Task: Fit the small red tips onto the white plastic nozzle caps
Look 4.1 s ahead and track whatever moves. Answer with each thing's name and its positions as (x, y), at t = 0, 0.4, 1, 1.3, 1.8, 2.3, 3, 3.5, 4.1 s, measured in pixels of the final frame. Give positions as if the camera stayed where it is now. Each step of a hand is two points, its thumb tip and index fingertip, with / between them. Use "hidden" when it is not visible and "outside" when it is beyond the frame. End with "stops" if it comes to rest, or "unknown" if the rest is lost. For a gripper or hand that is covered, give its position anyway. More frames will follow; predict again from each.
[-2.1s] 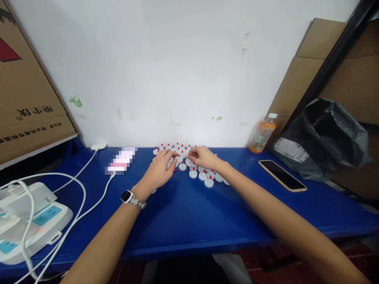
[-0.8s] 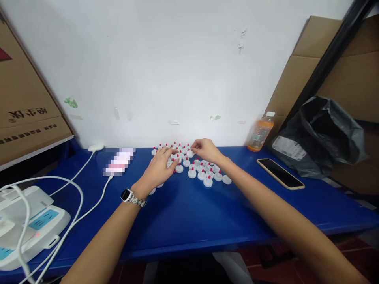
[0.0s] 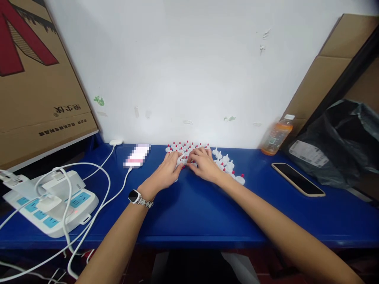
white plastic nozzle cap: (181, 160) (188, 160) (190, 163) (188, 163) (195, 167) (207, 170) hidden hidden hidden
white plastic nozzle cap: hidden hidden hidden hidden hidden (216, 151) (177, 159) stops
small red tip: hidden (192, 154) (192, 157) (191, 158) (194, 162) (207, 166) hidden hidden hidden
left hand: (183, 164)/(184, 158) (192, 167)/(191, 150) (194, 168)/(192, 148) (192, 168)/(180, 140) (185, 156)/(181, 143) (208, 153)/(207, 146) (180, 160)/(180, 160) stops
right hand: (187, 163)/(189, 164) (193, 156)/(195, 157) (192, 155)/(197, 159) (191, 161)/(194, 163) (197, 159)/(196, 155) (218, 146)/(216, 148) (186, 168)/(186, 167) (189, 165)/(188, 165) (185, 171)/(187, 168)

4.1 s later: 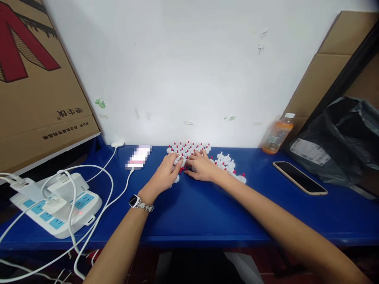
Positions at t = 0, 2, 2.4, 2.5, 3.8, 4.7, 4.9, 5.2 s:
white plastic nozzle cap: (179, 160) (189, 163) (192, 171) (194, 168) hidden hidden hidden hidden
white plastic nozzle cap: hidden hidden hidden hidden (174, 158) (185, 161) stops
left hand: (183, 161)/(183, 161) (194, 168)/(190, 148) (179, 153)/(183, 152) (186, 153)/(189, 155) (178, 158)/(177, 161) (190, 167)/(191, 159) (190, 165)/(190, 155) (190, 164)/(190, 151)
right hand: (186, 171)/(188, 168) (192, 156)/(193, 158) (193, 168)/(191, 170) (194, 166)/(192, 163) (184, 168)/(184, 167) (188, 155)/(192, 157) stops

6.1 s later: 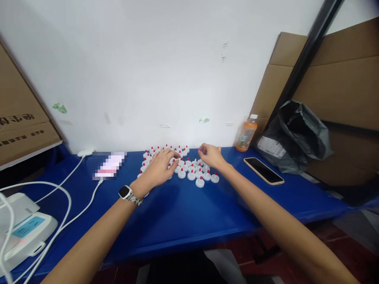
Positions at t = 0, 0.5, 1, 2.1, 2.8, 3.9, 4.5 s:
white plastic nozzle cap: hidden (188, 155) (143, 166) (156, 169) (152, 167) hidden hidden
left hand: (178, 161)/(180, 160) (183, 161)/(182, 149) (147, 168)/(147, 169) (158, 174)/(161, 164) (156, 172)/(158, 157) (181, 156)/(182, 157) (184, 164)/(185, 155)
right hand: (199, 152)/(199, 153) (190, 150)/(190, 152) (154, 178)/(157, 177) (157, 165)/(162, 165) (153, 160)/(157, 168) (195, 154)/(193, 155) (183, 153)/(182, 156)

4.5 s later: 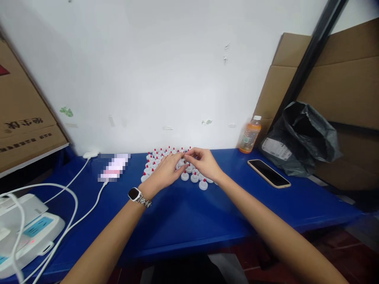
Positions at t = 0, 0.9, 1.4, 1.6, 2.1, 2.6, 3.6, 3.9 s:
white plastic nozzle cap: (181, 163) (144, 179) (153, 171) (153, 173) (153, 172) (156, 174) (164, 175) hidden
small red tip: hidden hidden (158, 164) (157, 167) (157, 166) (159, 168) (164, 170) hidden
left hand: (187, 166)/(188, 157) (149, 180)/(148, 181) (154, 177)/(156, 164) (157, 179)/(160, 165) (159, 177)/(155, 155) (161, 180)/(159, 158) (158, 170)/(162, 168) (190, 161)/(191, 160)
right hand: (186, 155)/(185, 158) (155, 179)/(157, 178) (158, 165)/(160, 167) (156, 167)/(159, 169) (157, 164)/(159, 171) (156, 168)/(161, 173) (169, 168)/(169, 166) (205, 154)/(205, 152)

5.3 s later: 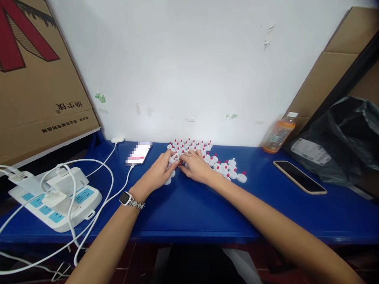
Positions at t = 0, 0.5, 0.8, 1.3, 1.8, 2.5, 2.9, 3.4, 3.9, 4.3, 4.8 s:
white plastic nozzle cap: (174, 159) (181, 161) (181, 161) (183, 161) (190, 169) hidden hidden hidden hidden hidden hidden
white plastic nozzle cap: hidden hidden hidden hidden hidden (232, 161) (213, 161) (167, 163) (175, 164) (178, 166) (179, 164)
left hand: (178, 162)/(177, 158) (185, 165)/(185, 156) (185, 165)/(186, 156) (187, 167)/(187, 150) (182, 160)/(182, 157) (231, 159)/(230, 157) (219, 163)/(218, 158) (172, 164)/(170, 163) (180, 168)/(179, 165) (183, 169)/(181, 167) (182, 166)/(183, 161)
right hand: (181, 166)/(181, 167) (185, 151)/(187, 153) (184, 152)/(187, 157) (184, 154)/(189, 158) (190, 167)/(189, 167) (233, 157)/(233, 158) (218, 154)/(217, 156) (176, 169)/(177, 167) (181, 153)/(182, 155) (179, 157)/(184, 159) (182, 157)/(185, 162)

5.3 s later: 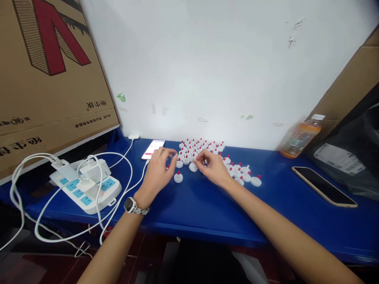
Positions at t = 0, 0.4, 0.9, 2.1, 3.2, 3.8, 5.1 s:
white plastic nozzle cap: hidden hidden hidden (228, 159) (187, 155) (182, 158) (210, 158)
left hand: (179, 158)/(178, 155) (180, 166)/(179, 168) (198, 174)/(192, 153) (230, 166)/(229, 157) (191, 156)/(190, 153) (187, 159)/(187, 156) (211, 163)/(209, 159)
right hand: (195, 160)/(198, 162) (197, 165)/(195, 163) (205, 166)/(204, 157) (236, 154)/(232, 157) (216, 163)/(212, 161) (203, 170)/(195, 166) (228, 162)/(227, 164)

